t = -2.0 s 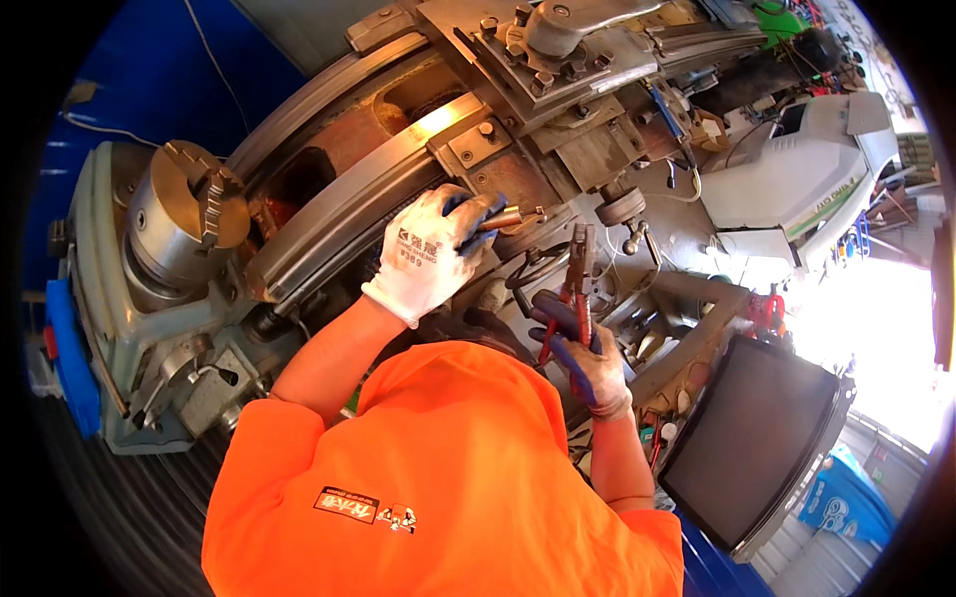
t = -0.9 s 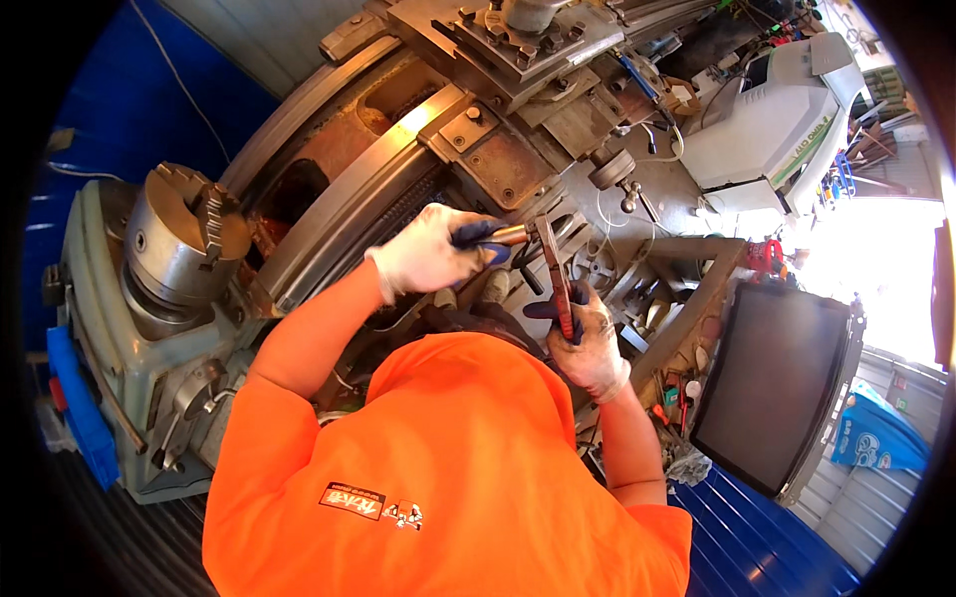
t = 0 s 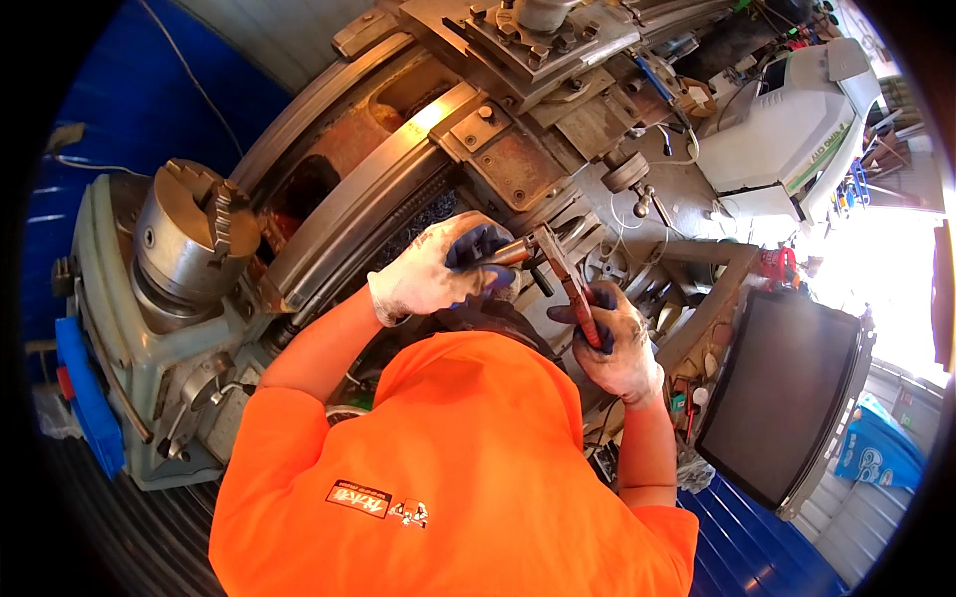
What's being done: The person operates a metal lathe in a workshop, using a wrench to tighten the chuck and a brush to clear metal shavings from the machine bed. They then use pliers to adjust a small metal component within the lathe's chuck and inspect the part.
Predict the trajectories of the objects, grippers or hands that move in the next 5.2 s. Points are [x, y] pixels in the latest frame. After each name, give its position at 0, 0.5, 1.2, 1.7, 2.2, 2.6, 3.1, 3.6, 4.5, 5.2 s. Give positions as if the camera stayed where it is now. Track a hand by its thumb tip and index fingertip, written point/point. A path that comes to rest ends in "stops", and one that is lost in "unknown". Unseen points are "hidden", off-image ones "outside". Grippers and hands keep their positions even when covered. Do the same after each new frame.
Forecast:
small cylindrical metal rod: [500, 257] [496, 266] [483, 278] [486, 269] [478, 282] [458, 265] [446, 242] [432, 267] [359, 347] [399, 299]
red-handled pliers: [572, 288] [571, 294] [572, 292] [590, 282] [588, 290] [560, 285] [537, 276] [524, 277] [480, 301] [541, 226]
left hand: [493, 284]/[503, 248] [504, 276]/[508, 259] [509, 262]/[511, 259] [496, 263]/[509, 255] [477, 307]/[491, 262] [468, 297]/[472, 246] [449, 256]/[457, 229] [453, 238]/[458, 224] [357, 314]/[369, 309] [398, 283]/[405, 263]
right hand: [587, 338]/[562, 312] [590, 343]/[564, 316] [592, 342]/[566, 318] [601, 335]/[578, 306] [583, 345]/[563, 320] [562, 339]/[542, 315] [548, 333]/[524, 312] [535, 336]/[513, 316] [491, 332]/[494, 327] [536, 256]/[532, 254]

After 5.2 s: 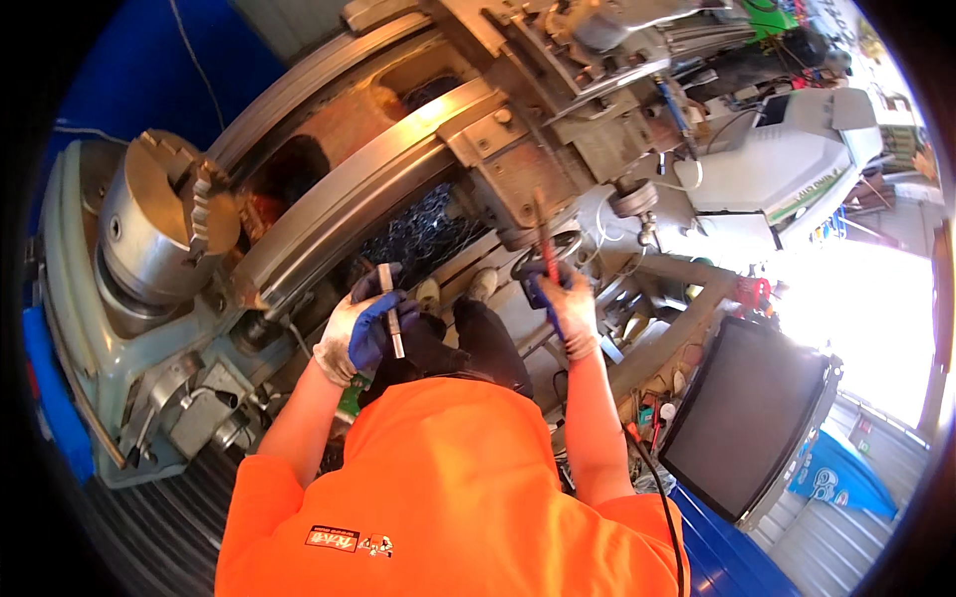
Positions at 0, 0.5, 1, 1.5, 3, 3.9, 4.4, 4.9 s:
small cylindrical metal rod: [391, 310] [507, 208] [523, 172] [527, 186] stops
red-handled pliers: [547, 246] [637, 163] [629, 170] stops
pair of white and blue work gloves: hidden hidden hidden hidden [638, 309] [725, 183] [628, 154] [628, 154]
left hand: [392, 293]/[399, 270] [517, 199]/[497, 189] [531, 192]/[501, 164] [655, 271]/[659, 268] [654, 246]/[655, 252] [517, 291]/[527, 289] [435, 313]/[435, 311] [409, 352]/[416, 345]
right hand: [536, 275]/[530, 271] [596, 169]/[611, 164] [628, 195]/[632, 184] [645, 245]/[638, 237] [636, 398]/[648, 360] [756, 214]/[761, 200] [583, 190]/[601, 189] [701, 166]/[692, 192]

